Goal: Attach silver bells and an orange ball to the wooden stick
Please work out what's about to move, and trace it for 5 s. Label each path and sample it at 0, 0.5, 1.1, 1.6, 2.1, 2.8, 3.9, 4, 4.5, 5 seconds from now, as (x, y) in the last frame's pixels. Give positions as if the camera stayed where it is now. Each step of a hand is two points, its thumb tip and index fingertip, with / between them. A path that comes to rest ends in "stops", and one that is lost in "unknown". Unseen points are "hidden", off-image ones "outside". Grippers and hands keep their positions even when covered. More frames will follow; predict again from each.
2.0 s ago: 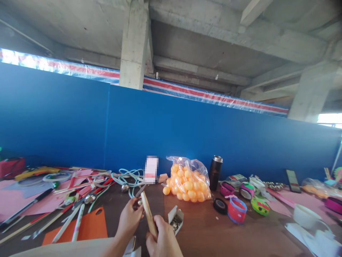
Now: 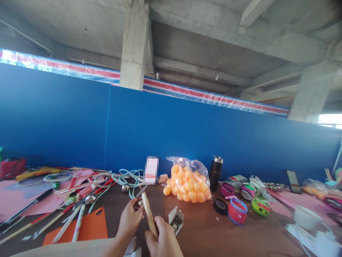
wooden-handled hammer: (149, 214) (150, 214) (150, 215) (150, 214) (150, 214) (149, 214) (153, 210) (155, 209) (153, 211) (152, 210)
silver bell with orange piece: (140, 203) (140, 203) (140, 203) (140, 203) (140, 204) (140, 203) (140, 199) (139, 198) (139, 197) (135, 197)
left hand: (144, 204)/(144, 200) (144, 204)/(144, 201) (144, 204)/(144, 201) (144, 204)/(144, 201) (144, 204)/(144, 201) (145, 204)/(144, 201) (144, 199)/(142, 195) (143, 197)/(141, 193) (142, 198)/(139, 192) (140, 196)/(137, 192)
right hand: (152, 234)/(150, 230) (152, 234)/(151, 231) (153, 234)/(151, 230) (153, 233)/(151, 230) (153, 234)/(151, 231) (153, 234)/(151, 231) (153, 225)/(153, 225) stops

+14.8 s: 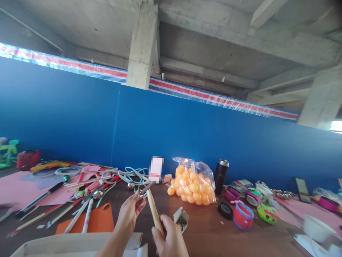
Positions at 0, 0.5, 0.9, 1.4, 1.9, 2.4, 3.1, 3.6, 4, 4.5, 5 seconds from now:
left hand: (139, 194)/(140, 194) (139, 194)/(140, 194) (140, 194)/(140, 195) (140, 194)/(140, 195) (141, 194)/(141, 195) (141, 195)/(141, 196) (144, 196)/(143, 197) (146, 195)/(145, 198) (147, 195)/(145, 198) (144, 193)/(141, 194) (145, 193)/(143, 193)

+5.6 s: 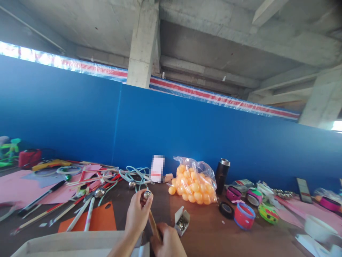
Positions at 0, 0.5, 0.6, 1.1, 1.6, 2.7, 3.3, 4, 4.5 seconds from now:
wooden-handled hammer: (152, 223) (152, 223) (154, 222) (156, 236) stops
silver bell with orange piece: (146, 195) (142, 193) (141, 193) (142, 194) (142, 196) (154, 197) (163, 204) (166, 209) (166, 208)
left hand: (153, 196)/(149, 191) (149, 193)/(145, 190) (148, 192)/(144, 189) (148, 192)/(144, 190) (150, 194)/(146, 191) (157, 197)/(155, 192) (164, 206)/(166, 195) (167, 212)/(169, 199) (168, 212)/(170, 200)
right hand: (157, 238)/(152, 237) (157, 239)/(154, 237) (158, 237)/(155, 233) (181, 218)/(178, 221) (183, 221)/(181, 219) (179, 206)/(178, 211) (177, 206)/(175, 209) (175, 208)/(173, 213) (174, 208)/(174, 214)

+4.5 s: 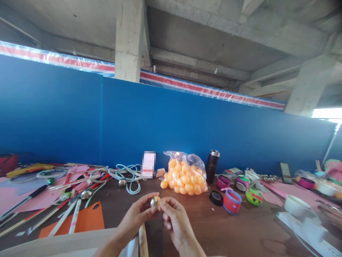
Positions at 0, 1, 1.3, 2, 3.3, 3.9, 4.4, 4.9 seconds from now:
wooden-handled hammer: (142, 235) (142, 235) (142, 235) (142, 235) (144, 221) (152, 200) (148, 204) (152, 202)
silver bell with orange piece: (154, 203) (155, 204) (155, 204) (155, 206) (134, 191) (128, 190) (130, 188) (130, 188)
left hand: (156, 207)/(160, 194) (156, 208)/(159, 195) (156, 208)/(159, 195) (157, 210)/(161, 198) (139, 192)/(136, 187) (133, 189)/(129, 186) stops
right hand: (163, 202)/(163, 207) (162, 202)/(163, 208) (162, 202)/(163, 208) (161, 205)/(162, 209) (151, 238)/(148, 230) (151, 215)/(152, 200) (149, 224)/(150, 203) (151, 223)/(151, 203)

